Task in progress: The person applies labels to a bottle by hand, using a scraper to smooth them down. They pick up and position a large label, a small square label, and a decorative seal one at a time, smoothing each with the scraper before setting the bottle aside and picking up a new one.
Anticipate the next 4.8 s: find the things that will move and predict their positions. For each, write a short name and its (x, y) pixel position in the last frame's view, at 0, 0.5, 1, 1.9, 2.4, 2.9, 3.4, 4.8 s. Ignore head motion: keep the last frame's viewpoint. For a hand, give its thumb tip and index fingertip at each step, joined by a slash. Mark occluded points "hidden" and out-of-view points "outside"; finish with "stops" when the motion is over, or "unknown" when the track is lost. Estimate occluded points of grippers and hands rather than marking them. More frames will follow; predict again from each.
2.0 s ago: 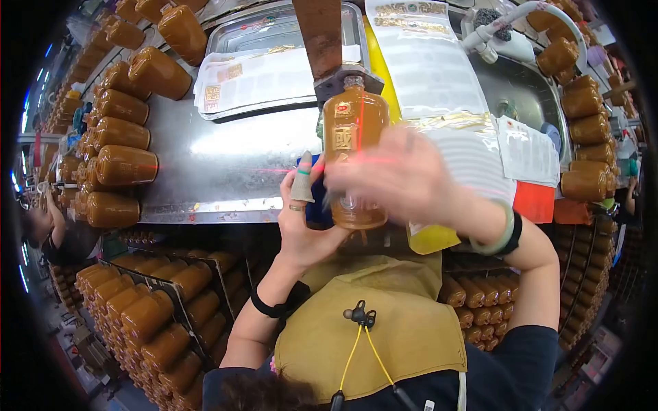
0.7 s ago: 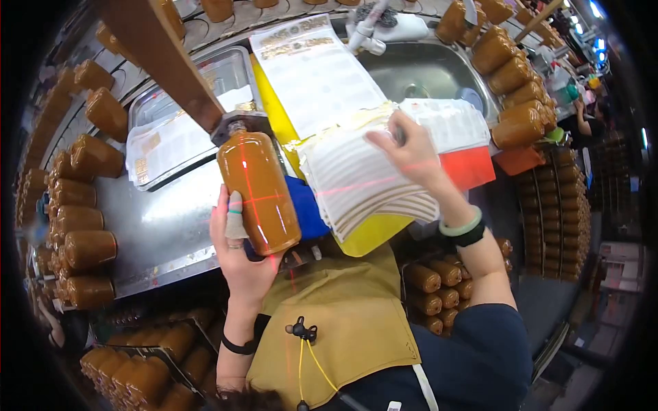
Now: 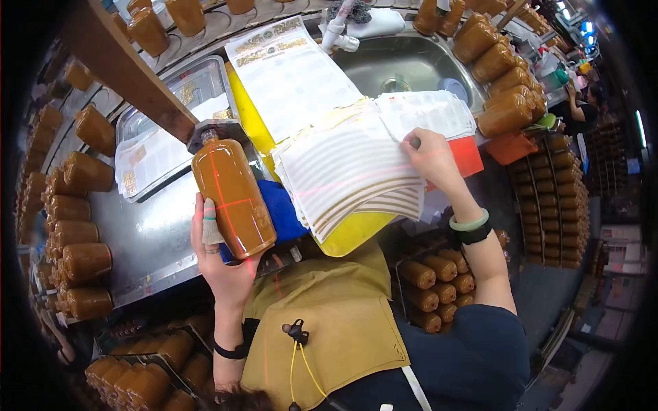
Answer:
dark flat scraper: (414, 143) hidden hidden (365, 135) (295, 152) (318, 112) (335, 86) (263, 146)
small white paper sheet: (427, 114) (446, 103) (511, 175) hidden hidden hidden hidden hidden
square gold character label: hidden hidden hidden hidden hidden (153, 168) (302, 98) (228, 181)
left hand: (263, 238)/(210, 200) (265, 238)/(208, 200) (257, 239)/(207, 207) (185, 181)/(168, 164) (176, 181)/(170, 171) (153, 180)/(136, 163) (258, 245)/(172, 185) (236, 211)/(218, 185)
right hand: (406, 144)/(409, 142) (446, 113)/(459, 105) (523, 184)/(530, 177) (342, 131)/(337, 120) (264, 150)/(256, 138) (235, 178)/(230, 168) (307, 93)/(311, 94) (231, 158)/(239, 141)

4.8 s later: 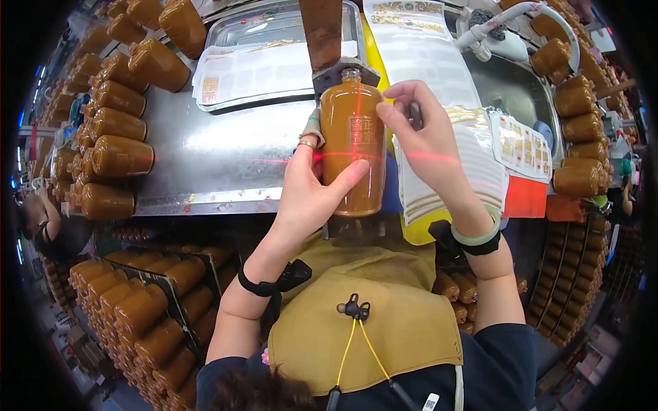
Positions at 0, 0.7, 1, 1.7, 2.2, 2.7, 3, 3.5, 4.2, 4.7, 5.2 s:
dark flat scraper: (415, 115) (401, 116) (400, 116) (400, 119) (404, 154) (370, 197) (372, 198) (407, 167) (399, 129) (400, 127) (406, 127)
left hand: (364, 166)/(345, 130) (362, 163)/(342, 132) (360, 159)/(341, 129) (356, 158)/(334, 122) (343, 147)/(332, 116) (341, 150)/(335, 122) (344, 149)/(332, 120) (281, 126)/(300, 111) (347, 151)/(329, 108) stops
right hand: (379, 110)/(387, 97) (356, 113)/(378, 97) (356, 115)/(377, 97) (353, 121)/(374, 101) (410, 140)/(404, 120) (376, 183)/(372, 166) (375, 183)/(371, 166) (415, 152)/(408, 135) (361, 128)/(374, 124) (362, 128)/(375, 125) (413, 134)/(408, 116)

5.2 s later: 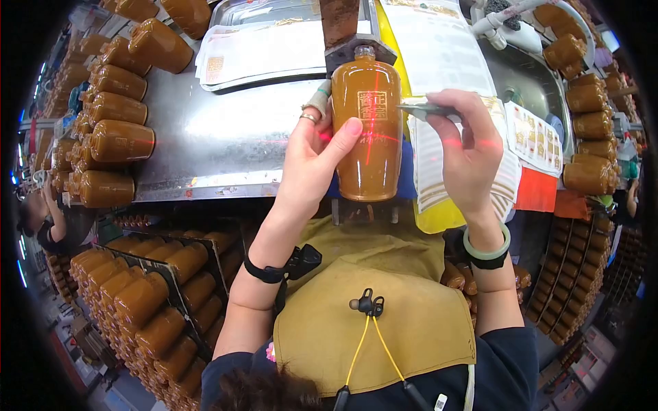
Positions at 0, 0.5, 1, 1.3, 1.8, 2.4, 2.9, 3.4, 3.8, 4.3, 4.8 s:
dark flat scraper: (428, 108) (407, 138) (406, 139) (416, 134) (365, 48) (370, 49) (374, 49) (381, 102) (375, 45) (355, 143) (458, 53)
square gold character label: (372, 106) (372, 106) (372, 107) (372, 106) (374, 106) (379, 106) (372, 106) (366, 106) (362, 106) (378, 105) (357, 100)
left hand: (363, 126)/(343, 90) (365, 118)/(336, 77) (356, 113)/(337, 80) (356, 121)/(333, 79) (376, 145)/(339, 82) (360, 187)/(325, 126) (360, 188)/(336, 133) (362, 188)/(328, 124) (353, 189)/(335, 137) (353, 192)/(327, 132) (384, 102)/(359, 82)
right hand: (434, 116)/(431, 96) (419, 166)/(403, 152) (420, 168)/(400, 157) (432, 142)/(416, 125) (390, 60)/(372, 36) (392, 177)/(372, 163) (398, 58)/(388, 37) (401, 122)/(384, 120) (413, 62)/(404, 48) (384, 151)/(368, 152) (434, 57)/(437, 29)

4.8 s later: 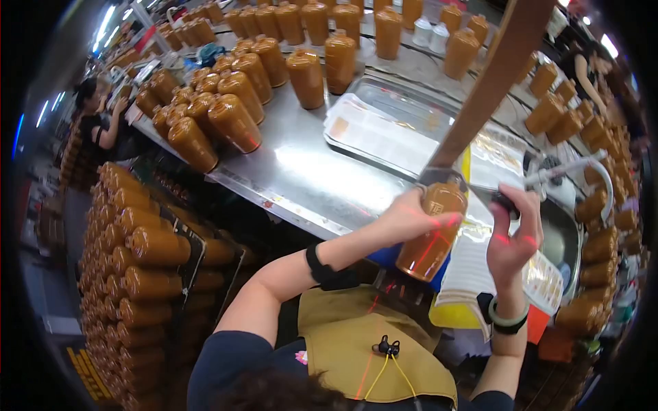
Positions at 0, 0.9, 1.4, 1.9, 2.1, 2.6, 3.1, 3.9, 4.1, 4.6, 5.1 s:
brown ceramic bottle: (432, 230) (207, 142) (213, 151) stops
brown ceramic bottle: (305, 78) (305, 78) (305, 75) (383, 197) (425, 239) (429, 239) (432, 236) (431, 230) stops
dark flat scraper: (505, 202) (482, 223) (477, 260) (444, 260) (446, 278) (446, 277) (448, 273) hidden hidden hidden hidden
long white paper sheet: (383, 137) (383, 137) (383, 137) (383, 137) (383, 137) (383, 137) (383, 137) (383, 137) (394, 144) (403, 129) (406, 117)
left hand: (453, 216)/(440, 197) (221, 134)/(174, 144) (324, 69)/(296, 64) (357, 156)/(392, 160) (411, 199)/(428, 206) (425, 201)/(435, 206) (427, 200)/(440, 204) (372, 157)/(360, 131) (365, 164)/(354, 141) (363, 170)/(353, 144) (361, 169)/(350, 143)
right hand: (493, 201)/(500, 188) (484, 222)/(491, 210) (475, 257)/(484, 239) (409, 266)/(442, 218) (404, 282)/(456, 230) (410, 275)/(460, 232) (413, 276)/(460, 230) (453, 155)/(453, 150) (456, 148)/(454, 144) (449, 111)/(452, 109) (460, 100)/(457, 96)

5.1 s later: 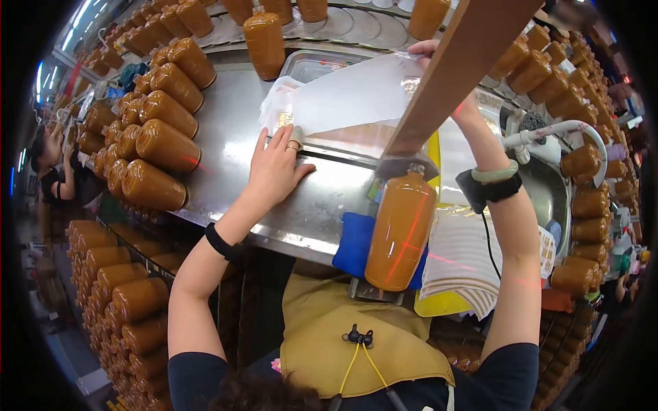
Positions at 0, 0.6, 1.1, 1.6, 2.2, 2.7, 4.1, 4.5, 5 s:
dark flat scraper: hidden (436, 29) (497, 37) (549, 53) hidden hidden (567, 248) (534, 260) (497, 270)
long white paper sheet: (352, 95) (349, 71) (370, 54) (490, 57) (597, 225) (544, 140) (568, 206) (555, 347) hidden
square gold character label: hidden (415, 47) hidden hidden (591, 146) (552, 80) hidden (490, 184) (490, 184)
left hand: (309, 166)/(292, 138) (294, 103)/(273, 64) (308, 91)/(306, 85) (300, 111)/(296, 98) (552, 167)/(566, 115) (542, 142)/(542, 122) (571, 211)/(571, 174) (445, 268)/(453, 201) (400, 285)/(403, 235)
right hand: (418, 63)/(413, 59) (410, 36)/(406, 22) (464, 22)/(461, 11) (528, 41)/(521, 25) (634, 153)/(637, 139) (492, 173)/(496, 170) (557, 238)/(554, 217) (555, 350)/(558, 349) (537, 290)/(539, 289)

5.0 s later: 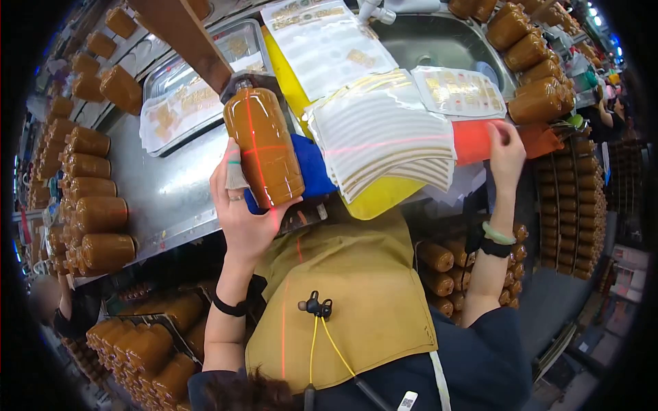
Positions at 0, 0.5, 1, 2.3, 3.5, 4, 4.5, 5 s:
dark flat scraper: (402, 122) (385, 154) (329, 195) (326, 195) (336, 184) stops
thin gold decorative strip: hidden (363, 168) (280, 207) (280, 203) (285, 198) stops
left hand: (296, 196)/(236, 144) (283, 195)/(234, 158) (289, 199)/(232, 159) (266, 201)/(235, 164) (267, 198)/(261, 206) (266, 201)/(253, 195) (268, 202)/(257, 194) (273, 198)/(265, 198)
right hand: (491, 127)/(494, 126) (375, 158)/(378, 151) (301, 202)/(303, 199) (294, 196)/(306, 194) (307, 189)/(314, 188) stops

